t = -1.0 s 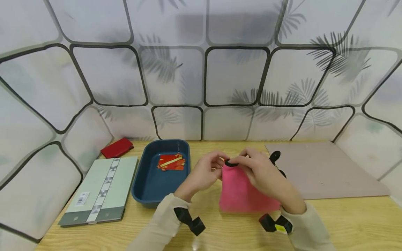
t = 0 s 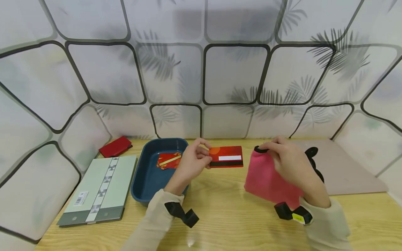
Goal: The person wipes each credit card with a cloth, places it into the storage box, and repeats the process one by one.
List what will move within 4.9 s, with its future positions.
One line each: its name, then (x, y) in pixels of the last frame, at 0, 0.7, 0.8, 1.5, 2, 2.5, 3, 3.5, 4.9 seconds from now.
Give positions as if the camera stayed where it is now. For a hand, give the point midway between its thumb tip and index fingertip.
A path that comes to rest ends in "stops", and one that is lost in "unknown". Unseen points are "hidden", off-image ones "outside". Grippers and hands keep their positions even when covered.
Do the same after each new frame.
pink cloth with black trim: (273, 178) (272, 176) (272, 174) (264, 176) (260, 179) (255, 176) (252, 178) (260, 175) (254, 180)
red credit card with gold stripe: (225, 157) (226, 154) (226, 152) (226, 148) (234, 151) (231, 153) (229, 155) (233, 158) (229, 157)
left hand: (214, 153) (215, 150) (215, 149) (218, 151) (224, 158) (228, 163) (230, 162) (223, 161) (230, 159)
right hand: (265, 150) (266, 147) (266, 145) (259, 147) (248, 153) (243, 152) (239, 154) (249, 148) (239, 157)

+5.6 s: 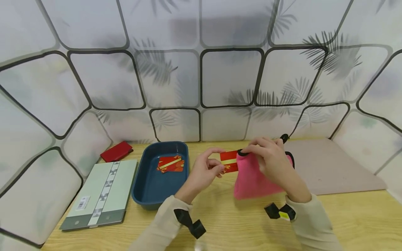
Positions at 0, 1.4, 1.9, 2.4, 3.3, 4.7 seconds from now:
pink cloth with black trim: (260, 174) (253, 190) (251, 192) (249, 183) (254, 183) (269, 172)
left hand: (225, 158) (227, 161) (230, 164) (228, 162) (229, 163) (222, 158)
right hand: (248, 151) (241, 161) (241, 161) (237, 159) (243, 157) (265, 145)

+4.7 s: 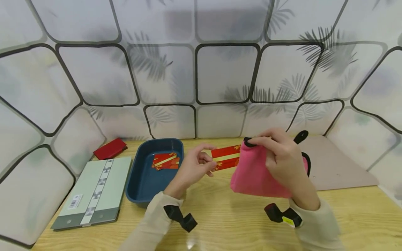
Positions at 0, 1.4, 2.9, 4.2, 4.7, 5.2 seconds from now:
pink cloth with black trim: (264, 169) (263, 171) (263, 168) (284, 163) stops
red credit card with gold stripe: (227, 158) (228, 160) (164, 156) (167, 160) stops
left hand: (217, 156) (218, 157) (154, 154) (211, 159) (245, 174) (252, 178)
right hand: (261, 143) (251, 146) (255, 144) (280, 134) (285, 133) (284, 133)

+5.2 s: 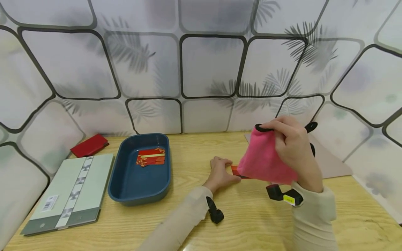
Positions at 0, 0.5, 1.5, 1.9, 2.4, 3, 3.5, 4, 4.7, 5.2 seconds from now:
pink cloth with black trim: (270, 157) (267, 157) (268, 157) (268, 158) (263, 160) (250, 167) (241, 170) (238, 169) (235, 170) (243, 165)
red credit card with gold stripe: (238, 172) (236, 173) (229, 161) (224, 158) (213, 153) (214, 151) (214, 154) (213, 154) (211, 150) (217, 151)
left hand: (238, 172) (238, 174) (223, 160) (221, 155) (209, 149) (207, 148) (213, 149) (216, 151) (215, 150) (213, 150)
right hand: (269, 127) (266, 127) (267, 126) (267, 126) (262, 130) (241, 135) (231, 142) (228, 143) (221, 148) (231, 144)

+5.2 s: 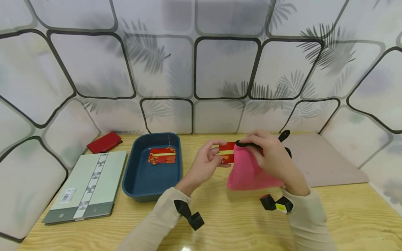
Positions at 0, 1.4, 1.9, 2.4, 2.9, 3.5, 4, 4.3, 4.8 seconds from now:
pink cloth with black trim: (255, 167) (251, 171) (246, 169) (257, 164) (278, 160) (260, 167) (246, 170) (248, 169) (260, 164)
right hand: (242, 145) (238, 147) (235, 147) (249, 140) (267, 136) (249, 144) (234, 150) (239, 148) (253, 140)

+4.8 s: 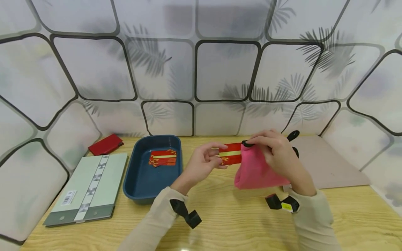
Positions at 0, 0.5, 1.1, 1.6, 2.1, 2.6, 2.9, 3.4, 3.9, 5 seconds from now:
pink cloth with black trim: (261, 167) (278, 162) (270, 165) (256, 171) (251, 174) (254, 173) (262, 170) (273, 167) (254, 178) (258, 169)
red credit card with gold stripe: (233, 153) (232, 146) (223, 149) (231, 148) (225, 154) (230, 157) (232, 155) (229, 149) (229, 154) (230, 155)
left hand: (225, 153) (220, 146) (211, 144) (224, 159) (226, 164) (222, 163) (220, 161) (217, 155) (224, 161) (218, 160)
right hand: (254, 143) (268, 137) (263, 140) (243, 149) (238, 151) (245, 148) (254, 145) (262, 143) (241, 152) (249, 144)

